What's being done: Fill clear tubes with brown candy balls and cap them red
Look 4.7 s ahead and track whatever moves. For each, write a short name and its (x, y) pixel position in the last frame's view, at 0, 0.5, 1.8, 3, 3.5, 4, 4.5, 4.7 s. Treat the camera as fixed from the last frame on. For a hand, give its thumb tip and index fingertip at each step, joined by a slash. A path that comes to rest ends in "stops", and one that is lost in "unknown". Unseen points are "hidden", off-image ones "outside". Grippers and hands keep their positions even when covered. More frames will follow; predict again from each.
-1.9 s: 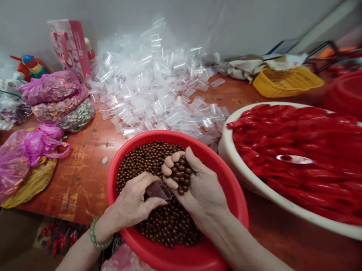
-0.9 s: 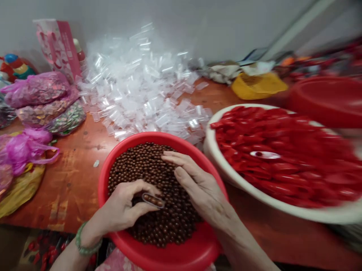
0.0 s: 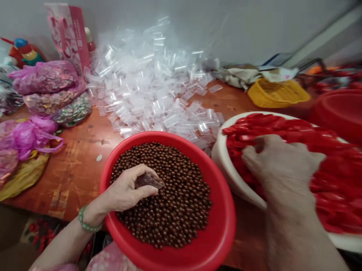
clear plastic tube: (149, 181) (149, 186) (137, 178) (145, 187) (137, 185) stops
red cap: hidden hidden (155, 183) (164, 172) (153, 185) (142, 180) (136, 178) (137, 176)
left hand: (158, 190)/(157, 182) (168, 198)/(162, 188) (154, 184)/(147, 180) (158, 198)/(160, 192) (146, 192)/(149, 187) (148, 192)/(149, 187) (149, 194)/(153, 187) (148, 192)/(155, 185)

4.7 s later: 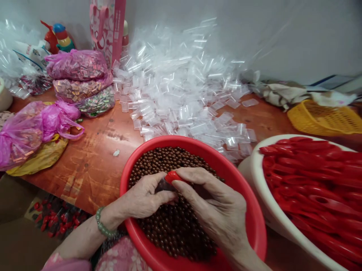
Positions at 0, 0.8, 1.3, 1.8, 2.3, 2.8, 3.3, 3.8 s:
clear plastic tube: (165, 185) (169, 190) (165, 194) (164, 193) (161, 187) (165, 200) hidden hidden
red cap: (173, 177) (172, 181) (168, 181) (166, 183) (165, 179) (169, 186) hidden hidden
left hand: (180, 197)/(186, 190) (179, 200)/(179, 198) (182, 206)/(187, 200) (178, 204)/(177, 201) (183, 196)/(170, 199) (167, 171)/(170, 201) unknown
right hand: (177, 182)/(177, 177) (174, 184)/(174, 184) (171, 185)/(171, 189) (169, 187)/(170, 189) (156, 196)/(164, 174) (154, 200)/(163, 180) (222, 219)/(230, 189) (313, 205)/outside

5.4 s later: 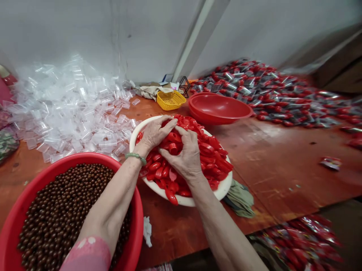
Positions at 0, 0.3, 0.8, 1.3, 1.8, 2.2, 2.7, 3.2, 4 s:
bunch of red caps: (172, 141) (170, 140) (177, 131) (169, 122) (106, 176) (108, 186) (88, 205) (101, 199) (104, 197)
left hand: (175, 120)/(176, 123) (172, 118)/(173, 124) (178, 106)/(178, 115) (161, 101)/(169, 106) (101, 159)/(99, 166) (100, 171)/(100, 176) (82, 187)/(83, 191) unknown
right hand: (161, 147)/(173, 126) (159, 146)/(171, 124) (163, 139)/(176, 114) (145, 142)/(155, 116) (91, 191)/(94, 165) (93, 196)/(95, 178) (77, 217)/(76, 196) (98, 207)/(93, 172) (190, 110)/(186, 111)

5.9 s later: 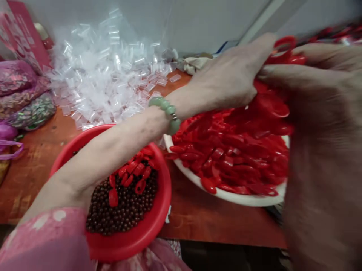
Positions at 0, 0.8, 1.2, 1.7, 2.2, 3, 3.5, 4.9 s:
bunch of red caps: (274, 83) (126, 162) (114, 171) (126, 177) (110, 181) hidden hidden hidden
clear plastic tube: hidden hidden hidden hidden hidden hidden (78, 131) (76, 163)
left hand: (241, 91)/(258, 69) (129, 170)/(127, 134) (127, 191)/(111, 144) (143, 198)/(120, 160) (91, 180)/(96, 189) (91, 132)/(95, 128) (82, 133)/(82, 127) (67, 166)/(77, 165)

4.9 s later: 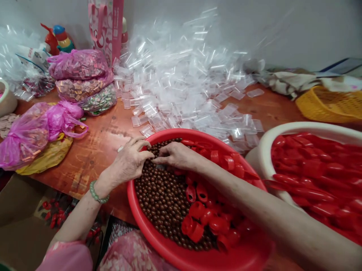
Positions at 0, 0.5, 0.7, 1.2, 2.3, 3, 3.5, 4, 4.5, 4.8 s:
clear plastic tube: (155, 157) (161, 176) (165, 175) (158, 165) (159, 166) (156, 160) (153, 162) (154, 161) (154, 160) (161, 167)
red cap: hidden hidden hidden hidden hidden hidden (176, 160) (172, 161) (168, 160) (180, 153)
red cap: hidden hidden hidden hidden hidden hidden (191, 148) (189, 154) (188, 159) (188, 163)
left hand: (144, 157)/(154, 159) (153, 184)/(167, 172) (163, 180)/(172, 169) (160, 168)/(165, 166) (176, 175)/(170, 174) (166, 164)/(166, 160) (170, 164)/(165, 162) (170, 164)/(165, 162) (172, 165)/(166, 160) (175, 173)/(172, 168)
right hand: (149, 162)/(163, 164) (157, 169)/(163, 172) (159, 170)/(160, 175) (174, 181)/(166, 182) (169, 168)/(169, 170) (189, 177)/(178, 181) (189, 152)/(187, 146) (185, 158)/(183, 153) (174, 163)/(165, 160) (182, 155)/(174, 148)

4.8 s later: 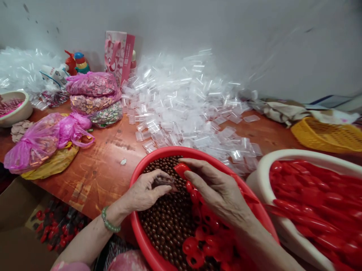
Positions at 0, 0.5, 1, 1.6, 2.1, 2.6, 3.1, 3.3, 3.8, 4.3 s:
clear plastic tube: (163, 182) (162, 184) (162, 184) (160, 184) (172, 188) (171, 191) (168, 186) (172, 195) (169, 200) (165, 206)
red cap: (182, 170) (164, 177) (164, 176) (162, 177) (175, 181) (173, 184) (170, 178) (175, 180) (169, 185) (163, 190)
red cap: (189, 180) (188, 186) (185, 184) (189, 191) (193, 197) (195, 193) (190, 200) (188, 204) (182, 207) (176, 210)
left hand: (177, 189)/(174, 184) (172, 193)/(177, 188) (174, 194)/(181, 186) (183, 195)/(179, 191) (191, 202)/(185, 198) (180, 200)/(181, 199) (188, 200)/(182, 198) (171, 163)/(192, 198) unknown
right hand: (183, 172)/(176, 165) (172, 180)/(165, 178) (169, 180)/(164, 177) (159, 193)/(161, 173) (173, 195)/(171, 181) (176, 188)/(173, 188) (162, 201)/(167, 171) (169, 196)/(170, 171) unknown

